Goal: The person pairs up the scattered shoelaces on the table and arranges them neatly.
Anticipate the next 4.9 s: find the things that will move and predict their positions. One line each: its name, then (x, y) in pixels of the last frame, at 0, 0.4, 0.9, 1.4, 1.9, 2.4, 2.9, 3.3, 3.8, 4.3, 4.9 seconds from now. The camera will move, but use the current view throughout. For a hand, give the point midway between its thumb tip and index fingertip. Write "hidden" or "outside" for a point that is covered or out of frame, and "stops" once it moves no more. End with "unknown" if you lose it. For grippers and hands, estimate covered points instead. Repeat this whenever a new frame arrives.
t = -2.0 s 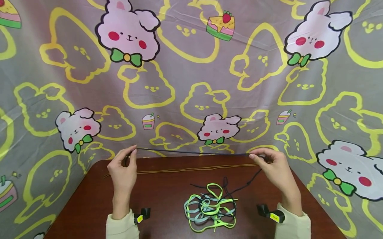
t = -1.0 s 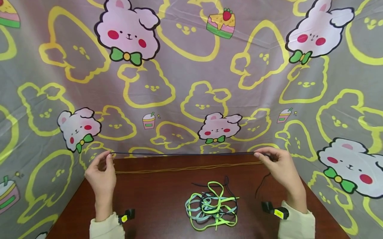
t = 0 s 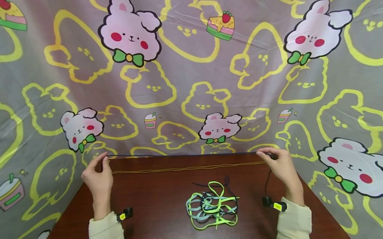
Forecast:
dark navy shoelace: (197, 155) (193, 155) (195, 154) (194, 153) (192, 154) (189, 154) (188, 158) (189, 160) (189, 170) (190, 175) (191, 175)
left hand: (105, 156) (100, 157) (99, 157) (98, 158) (95, 159) (85, 164) (86, 166) (93, 165) (95, 176) (101, 178) (103, 179)
right hand: (258, 154) (260, 153) (265, 150) (269, 149) (273, 149) (276, 149) (278, 152) (277, 158) (274, 167) (277, 172) (277, 171)

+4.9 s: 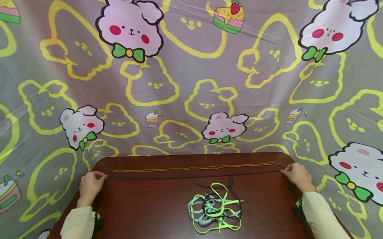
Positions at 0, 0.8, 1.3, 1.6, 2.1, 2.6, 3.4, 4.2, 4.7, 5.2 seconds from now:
dark navy shoelace: (216, 201) (216, 201) (216, 201) (216, 201) (216, 201) (216, 202) (215, 198) (216, 201) (215, 202) (224, 201)
left hand: (103, 178) (103, 181) (110, 170) (151, 159) (183, 164) (187, 167) (210, 168) (210, 191) (195, 182) (179, 169)
right hand: (285, 174) (286, 172) (269, 168) (241, 175) (232, 189) (230, 187) (217, 187) (216, 193) (221, 188) (228, 184)

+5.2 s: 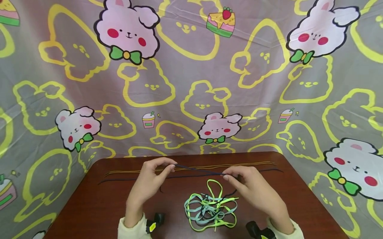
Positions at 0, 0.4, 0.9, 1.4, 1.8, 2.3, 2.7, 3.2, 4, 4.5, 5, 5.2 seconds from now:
dark navy shoelace: (218, 196) (233, 176) (234, 167) (225, 165) (208, 163) (193, 167) (188, 172) (190, 170) (188, 172) (188, 173) (189, 177) (189, 179)
left hand: (175, 166) (166, 159) (153, 154) (139, 152) (127, 154) (110, 161) (103, 168) (93, 169) (81, 173) (80, 175) (83, 179) (86, 182)
right hand: (223, 179) (228, 175) (237, 172) (247, 170) (250, 169) (256, 173) (263, 178) (275, 173) (285, 174) (289, 173) (294, 176) (296, 181)

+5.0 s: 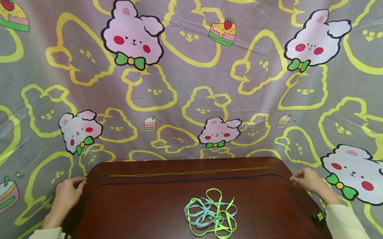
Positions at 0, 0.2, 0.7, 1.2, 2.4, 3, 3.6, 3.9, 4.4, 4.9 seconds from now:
neon green shoelace: (218, 208) (218, 208) (218, 208) (218, 208) (218, 208) (218, 208) (218, 208) (218, 208) (218, 209) (216, 201)
left hand: (84, 181) (86, 185) (90, 188) (94, 193) (96, 187) (97, 188) (130, 173) (167, 173) (195, 175) (210, 176)
right hand: (293, 180) (294, 185) (293, 187) (292, 186) (288, 181) (287, 181) (253, 171) (222, 189) (215, 196) (209, 186)

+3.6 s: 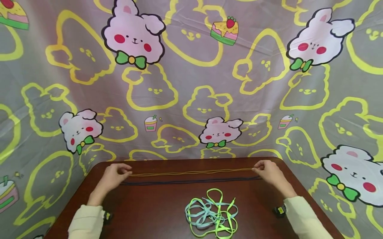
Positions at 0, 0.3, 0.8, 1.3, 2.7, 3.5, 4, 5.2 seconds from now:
neon green shoelace: (219, 208) (219, 208) (218, 209) (217, 201) (204, 175) (201, 169) (205, 165) (203, 161)
left hand: (130, 172) (168, 172) (196, 175) (210, 176) (196, 182) (181, 172) (173, 166) (158, 161)
right hand: (254, 171) (223, 189) (216, 196) (210, 186) (230, 171) (236, 167) (238, 166) (246, 165)

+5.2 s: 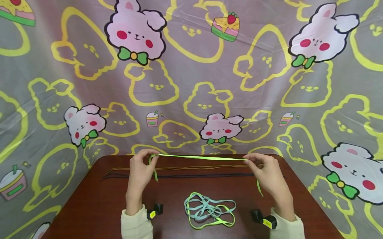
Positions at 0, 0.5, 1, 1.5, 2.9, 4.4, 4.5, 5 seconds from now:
neon green shoelace: (203, 157) (204, 157) (204, 157) (204, 158) (200, 162) (196, 179) stops
left hand: (158, 156) (156, 156) (152, 155) (150, 158) (141, 160) (134, 178) (134, 179) (130, 182)
right hand: (244, 161) (248, 161) (250, 157) (253, 158) (256, 161) (258, 175) (259, 176) (260, 180)

